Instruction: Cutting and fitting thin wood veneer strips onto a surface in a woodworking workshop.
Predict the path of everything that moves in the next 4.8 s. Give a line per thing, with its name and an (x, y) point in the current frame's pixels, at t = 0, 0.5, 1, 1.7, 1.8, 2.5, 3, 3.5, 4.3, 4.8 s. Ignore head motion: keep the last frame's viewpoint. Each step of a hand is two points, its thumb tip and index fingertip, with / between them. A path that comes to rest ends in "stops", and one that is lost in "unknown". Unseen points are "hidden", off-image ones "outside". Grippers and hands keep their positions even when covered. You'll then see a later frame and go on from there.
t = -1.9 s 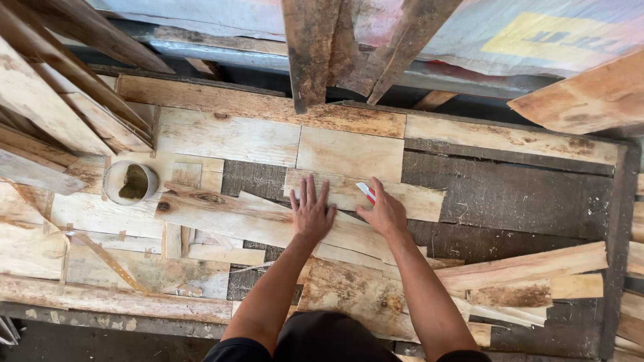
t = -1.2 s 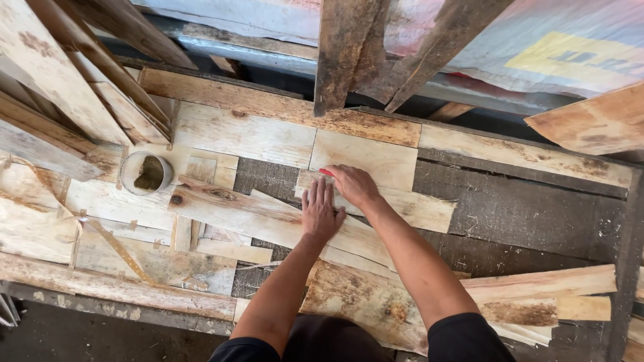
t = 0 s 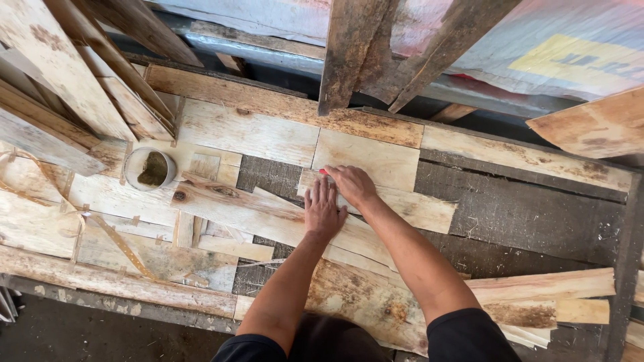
red utility knife: (324, 172) (324, 172) (330, 173) (336, 174) (336, 172) (339, 173) (334, 172) (330, 173) (332, 172) (342, 174)
left hand: (344, 207)/(331, 182) (344, 206)/(330, 182) (344, 207)/(330, 183) (344, 206)/(330, 181) (341, 203)/(331, 180) (325, 193)/(319, 177) (326, 193)/(322, 177) stops
right hand: (338, 176)/(327, 165) (340, 175)/(328, 166) (343, 175)/(332, 167) (345, 177)/(336, 169) (346, 177)/(337, 168) (354, 181)/(340, 172) (346, 176)/(332, 167) (342, 178)/(328, 168) (353, 176)/(331, 168) (358, 178)/(341, 171)

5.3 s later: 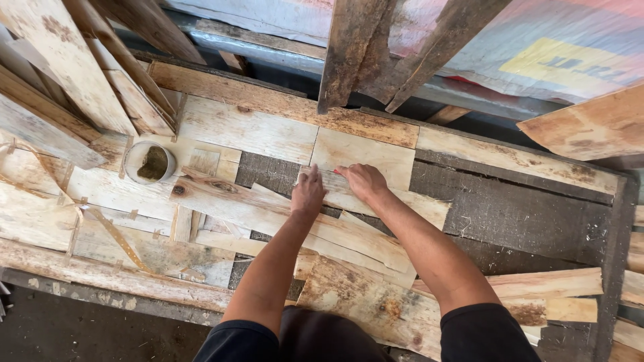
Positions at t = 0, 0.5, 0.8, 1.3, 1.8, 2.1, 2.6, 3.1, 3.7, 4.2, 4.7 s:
red utility knife: (337, 172) (345, 173) (349, 175) (362, 180) (374, 183) (376, 184) (378, 183) (386, 186) (397, 188) (406, 191) (420, 196)
right hand: (353, 177)/(338, 167) (358, 180)/(344, 171) (368, 180)/(349, 172) (383, 184)/(362, 176) (392, 188)/(376, 178) (398, 190)/(377, 180) (398, 191)/(380, 180) (403, 191)/(388, 182) (407, 194)/(399, 186) (416, 197)/(408, 189) (436, 198)/(423, 190)

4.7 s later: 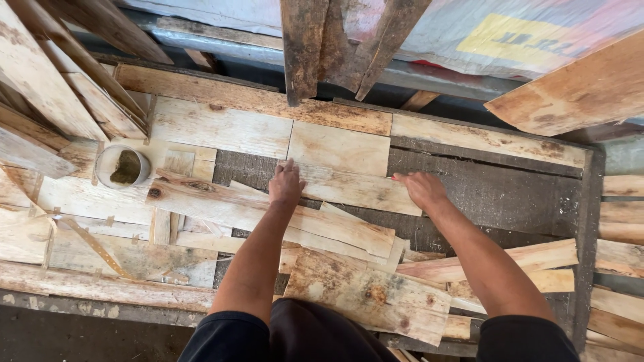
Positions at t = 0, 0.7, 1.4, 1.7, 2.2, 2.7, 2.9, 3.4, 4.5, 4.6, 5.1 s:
red utility knife: (395, 179) (400, 178) (300, 158) (299, 159) (298, 159) (309, 160) (313, 160) (337, 166) (410, 183) (408, 184) (388, 202)
wide pale veneer strip: (352, 188) (351, 187) (354, 185) (353, 186) (353, 186) (355, 187) (355, 188) (349, 187) (350, 189) (350, 189) (345, 209)
left hand: (305, 184)/(295, 166) (304, 183)/(294, 166) (303, 182)/(294, 168) (303, 182)/(294, 168) (303, 181)/(293, 167) (304, 183)/(293, 166) (304, 182)/(294, 166) (305, 182)/(294, 165) (305, 185)/(296, 161) (304, 187)/(300, 159) (297, 187)/(304, 189)
right hand: (411, 180)/(398, 173) (413, 183)/(401, 174) (310, 157)/(296, 153) (308, 159)/(295, 154) (311, 158)/(294, 154) (308, 156)/(310, 166) (315, 158)/(313, 164) (353, 168)/(335, 163) (422, 189)/(412, 183) (415, 191)/(411, 184) (390, 205)/(391, 200)

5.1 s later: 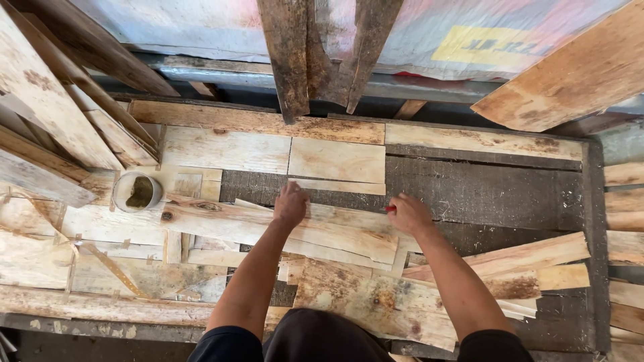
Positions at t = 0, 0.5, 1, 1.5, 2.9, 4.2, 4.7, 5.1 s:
red utility knife: (391, 209) (408, 218) (408, 218) (408, 218) (408, 218) (408, 218) (402, 216) (396, 215)
narrow pale veneer strip: (338, 186) (338, 190) (336, 181) (308, 224) (185, 231) stops
narrow pale veneer strip: hidden hidden hidden hidden (320, 279) (374, 219) (371, 200) (368, 197)
left hand: (301, 200)/(308, 201) (297, 197)/(287, 183) (289, 186)/(281, 186) (314, 229)/(310, 223) (309, 277)/(310, 275) (371, 222)/(366, 212) (368, 202)/(363, 194) (365, 199)/(360, 193)
right hand: (392, 212)/(394, 207) (375, 200)/(384, 186) (372, 201)/(374, 199) (343, 250)/(343, 249) (329, 283)/(333, 264) (378, 232)/(378, 221) (393, 222)/(394, 206) (402, 220)/(402, 209)

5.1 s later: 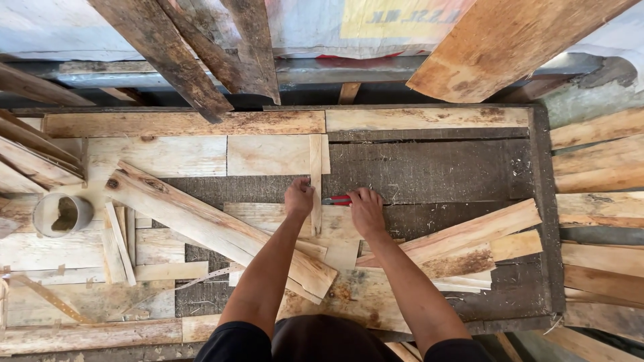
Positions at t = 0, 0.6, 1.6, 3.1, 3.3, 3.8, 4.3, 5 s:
red utility knife: (344, 200) (350, 201) (323, 195) (331, 199) stops
left hand: (313, 187)/(307, 181) (314, 183)/(315, 153) stops
right hand: (350, 204)/(349, 192) (359, 201)/(357, 195) (307, 204)/(324, 199) (326, 202)/(331, 193) stops

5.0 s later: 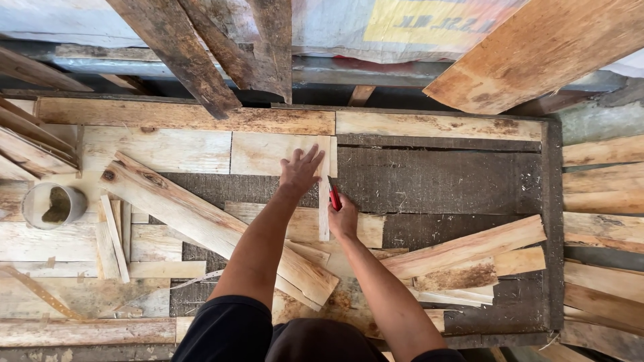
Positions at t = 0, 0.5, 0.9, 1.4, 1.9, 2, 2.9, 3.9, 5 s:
red utility knife: (334, 198) (335, 199) (335, 199) (346, 189) (346, 164) (347, 161) (348, 167) (338, 155) (335, 152)
right hand: (330, 204)/(333, 196) (329, 203)/(332, 196) (328, 203)/(331, 195) (340, 191)/(338, 189) (341, 169)/(347, 164) (341, 169)/(345, 164) (342, 174)/(352, 161) (331, 166)/(348, 149) (329, 163)/(345, 146)

